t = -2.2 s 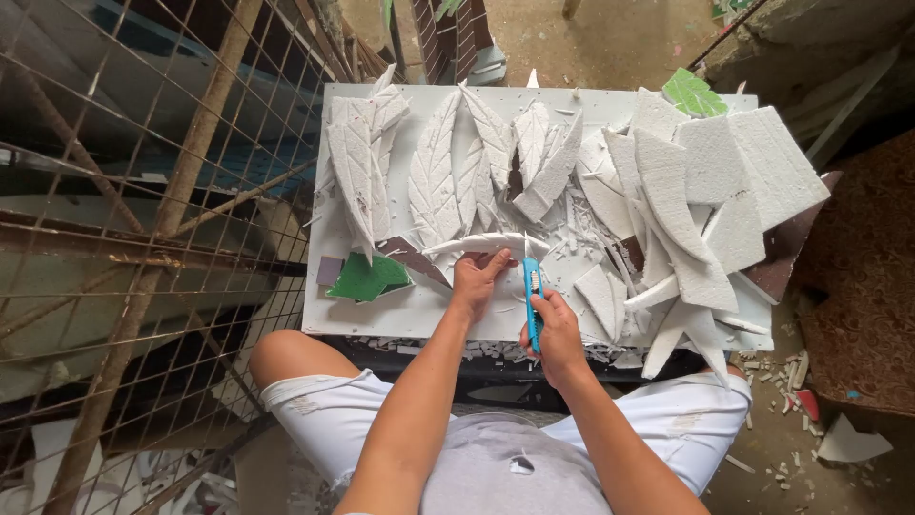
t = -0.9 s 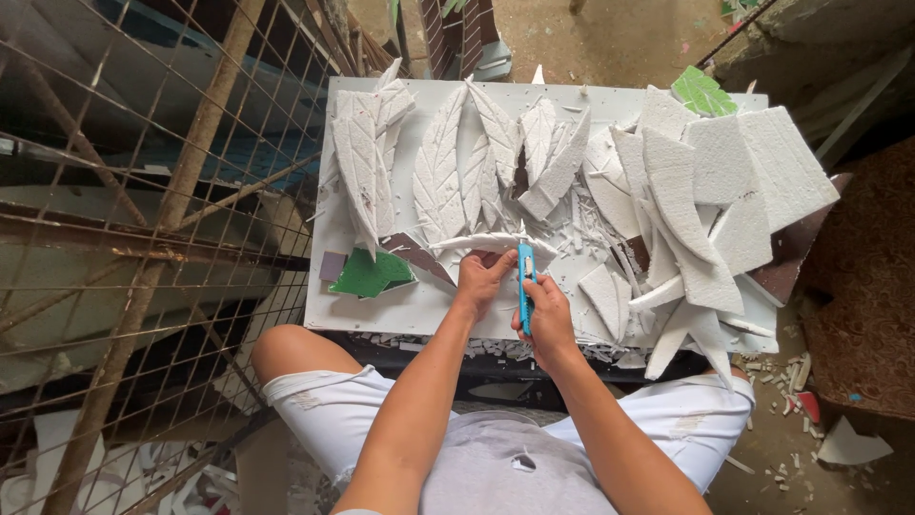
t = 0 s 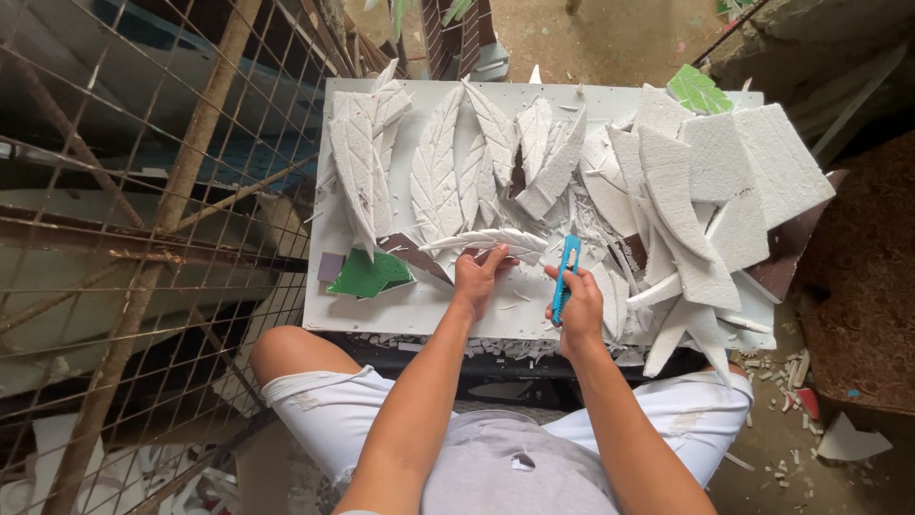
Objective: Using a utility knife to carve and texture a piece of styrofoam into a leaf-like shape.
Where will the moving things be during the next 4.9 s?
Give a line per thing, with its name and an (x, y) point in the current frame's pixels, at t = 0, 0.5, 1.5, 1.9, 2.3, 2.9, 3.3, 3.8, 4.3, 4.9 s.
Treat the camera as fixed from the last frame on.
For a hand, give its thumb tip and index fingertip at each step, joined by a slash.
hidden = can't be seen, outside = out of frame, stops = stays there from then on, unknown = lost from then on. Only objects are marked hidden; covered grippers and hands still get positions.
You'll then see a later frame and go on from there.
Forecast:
blue utility knife: (566, 269) (552, 276) (535, 175) (538, 161) (555, 183) (552, 256) (544, 258) (546, 257) (546, 258) (571, 235)
small carved foam leaf: (486, 237) (484, 235) (504, 240) (518, 233) (517, 234) (491, 195) (389, 151) (396, 163) stops
large carved foam leaf: (435, 175) (435, 175) (435, 175) (435, 175) (435, 175) (435, 175) (435, 175) (435, 175) (452, 164) (473, 165)
left hand: (509, 247)/(498, 241) (519, 250)/(505, 242) (533, 270)/(524, 256) (531, 270)/(525, 257) (534, 268)/(527, 254) (502, 247)/(493, 228) (397, 198)/(383, 170) (466, 208)/(432, 176) (468, 210)/(443, 167) (486, 234)/(466, 186)
right hand: (567, 274)/(564, 270) (553, 283)/(548, 277) (511, 202)/(516, 200) (512, 182)/(523, 187) (524, 199)/(537, 201) (529, 264)/(539, 280) (526, 269)/(535, 283) (525, 269)/(533, 286) (527, 269)/(534, 286) (546, 241)/(549, 255)

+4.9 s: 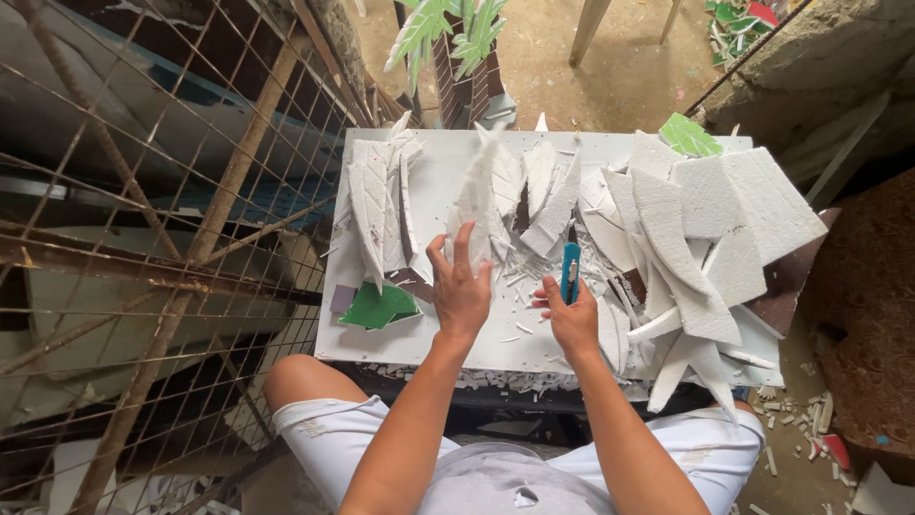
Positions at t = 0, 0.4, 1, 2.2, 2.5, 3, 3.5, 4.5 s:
blue utility knife: (570, 269) (573, 268) (617, 261) (573, 279) (547, 289) (527, 282) (524, 296) (518, 300)
large carved foam leaf: (473, 205) (502, 194) (553, 197) (539, 240) (527, 244) (540, 250) (537, 265) (537, 266)
left hand: (489, 268)/(470, 223) (524, 257)/(467, 220) (566, 298)/(550, 272) (469, 253)/(467, 250) (484, 249)/(468, 240) (500, 251)/(490, 238) (501, 264)/(489, 263) (506, 269)/(495, 264)
right hand: (546, 274)/(550, 289) (531, 284)/(549, 293) (573, 271)/(591, 283) (548, 288)/(558, 305) (550, 301)/(539, 296) (532, 288)/(520, 285) (525, 307)/(518, 303) (520, 308)/(511, 304)

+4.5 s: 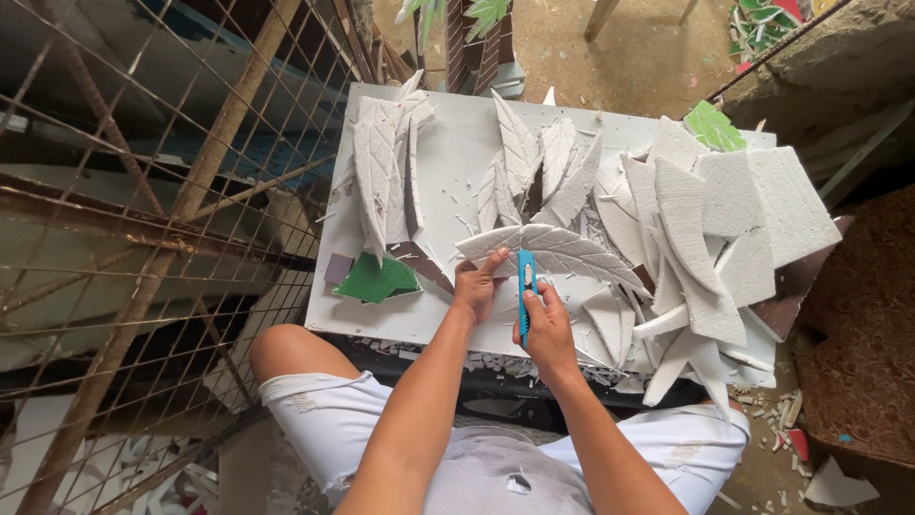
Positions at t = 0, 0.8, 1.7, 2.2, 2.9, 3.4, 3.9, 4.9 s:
blue utility knife: (526, 285) (524, 281) (516, 277) (510, 281) (502, 280) (492, 289) (485, 288) (482, 315)
left hand: (512, 251)/(500, 244) (515, 249)/(504, 246) (518, 249)/(508, 246) (512, 253)/(505, 252) (510, 254)/(506, 264) (518, 252)/(508, 261) (526, 247)/(510, 261) (512, 254)/(497, 254)
right hand: (528, 293)/(518, 288) (526, 285)/(519, 284) (516, 281)/(513, 282) (510, 284)/(508, 283) (500, 284)/(497, 284) (491, 294)/(488, 295) (483, 289)/(480, 291) (485, 322)/(477, 319)

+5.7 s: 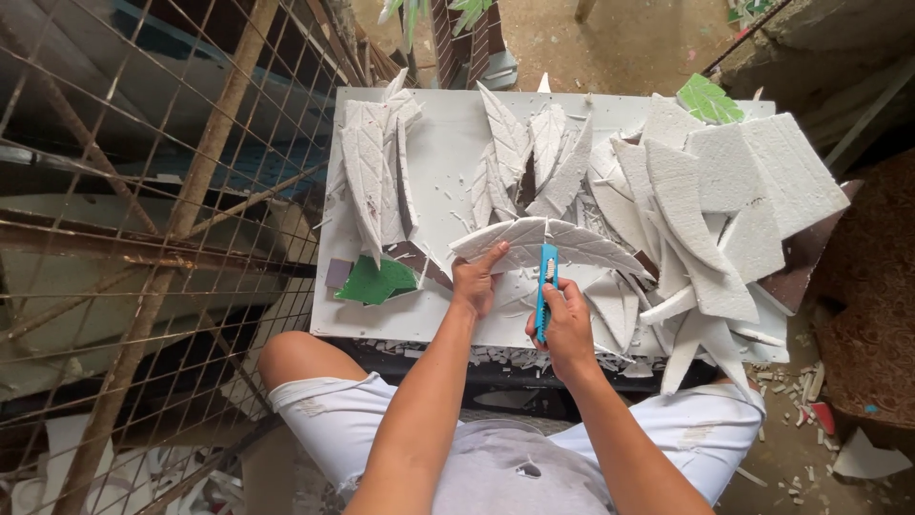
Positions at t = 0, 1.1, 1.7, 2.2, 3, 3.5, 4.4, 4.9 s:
blue utility knife: (546, 280) (540, 265) (535, 270) (534, 270) (521, 270) (588, 253) (567, 224) (525, 275)
large carved foam leaf: (550, 242) (548, 243) (550, 242) (551, 243) (548, 243) (545, 244) (494, 236) (500, 237)
right hand: (548, 286)/(541, 284) (541, 268)/(538, 266) (534, 276)/(530, 276) (534, 277)/(530, 276) (522, 275)/(518, 275) (585, 265)/(582, 263) (565, 228)/(565, 228) (525, 279)/(520, 281)

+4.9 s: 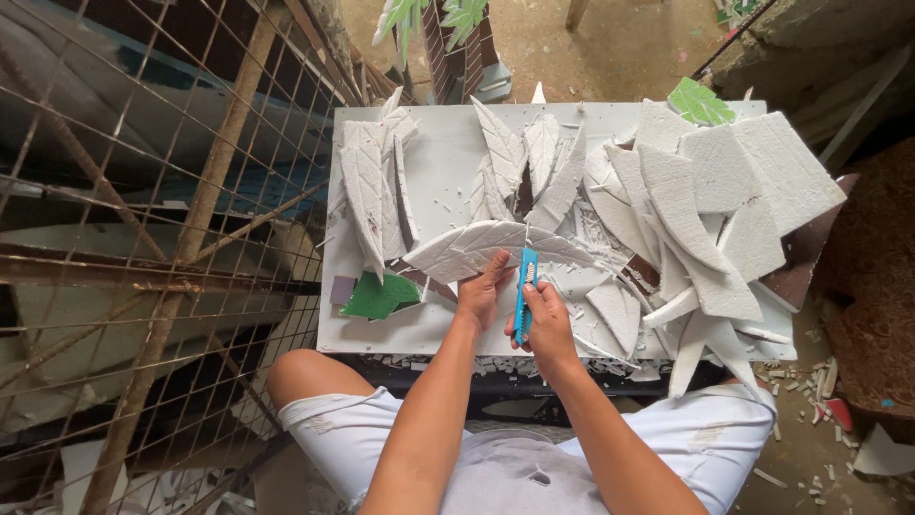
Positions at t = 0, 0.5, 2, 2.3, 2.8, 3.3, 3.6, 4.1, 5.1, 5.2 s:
blue utility knife: (526, 283) (520, 282) (513, 273) (512, 273) (498, 283) (554, 285) (546, 289) (541, 291) (539, 282) (539, 281)
left hand: (511, 256)/(502, 252) (513, 256)/(509, 256) (515, 269)/(507, 265) (515, 277)/(508, 272) (521, 280)/(513, 269) (511, 252)/(509, 257) (519, 262)/(509, 258) stops
right hand: (526, 287)/(521, 289) (521, 282)/(513, 285) (512, 273)/(510, 278) (511, 271)/(509, 276) (499, 282)/(494, 287) (556, 287)/(551, 289) (546, 290)/(541, 294) (542, 293)/(534, 295) (540, 281)/(534, 285) (540, 279)/(534, 283)

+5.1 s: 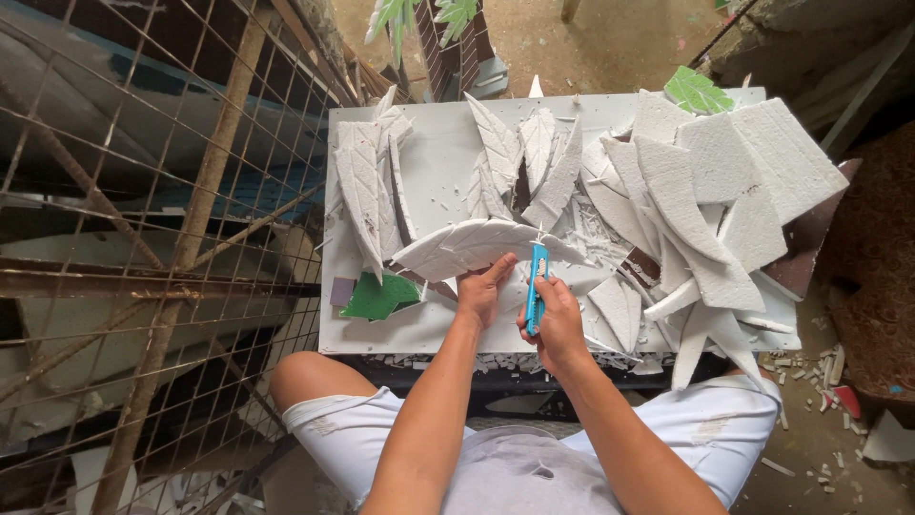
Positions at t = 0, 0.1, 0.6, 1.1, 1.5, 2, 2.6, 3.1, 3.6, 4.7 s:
blue utility knife: (536, 279) (536, 278) (529, 270) (522, 274) (520, 265) (568, 249) (519, 260) (544, 274) (545, 296) (541, 295)
large carved foam leaf: (486, 243) (486, 244) (487, 244) (487, 243) (487, 242) (487, 242) (464, 248) stops
right hand: (537, 279)/(532, 282) (537, 277)/(532, 280) (530, 269)/(525, 272) (522, 274)/(518, 278) (521, 266)/(518, 271) (570, 249)/(565, 251) (517, 264)/(516, 266) (544, 274)/(540, 275) (547, 298)/(539, 299) (542, 294)/(533, 296)

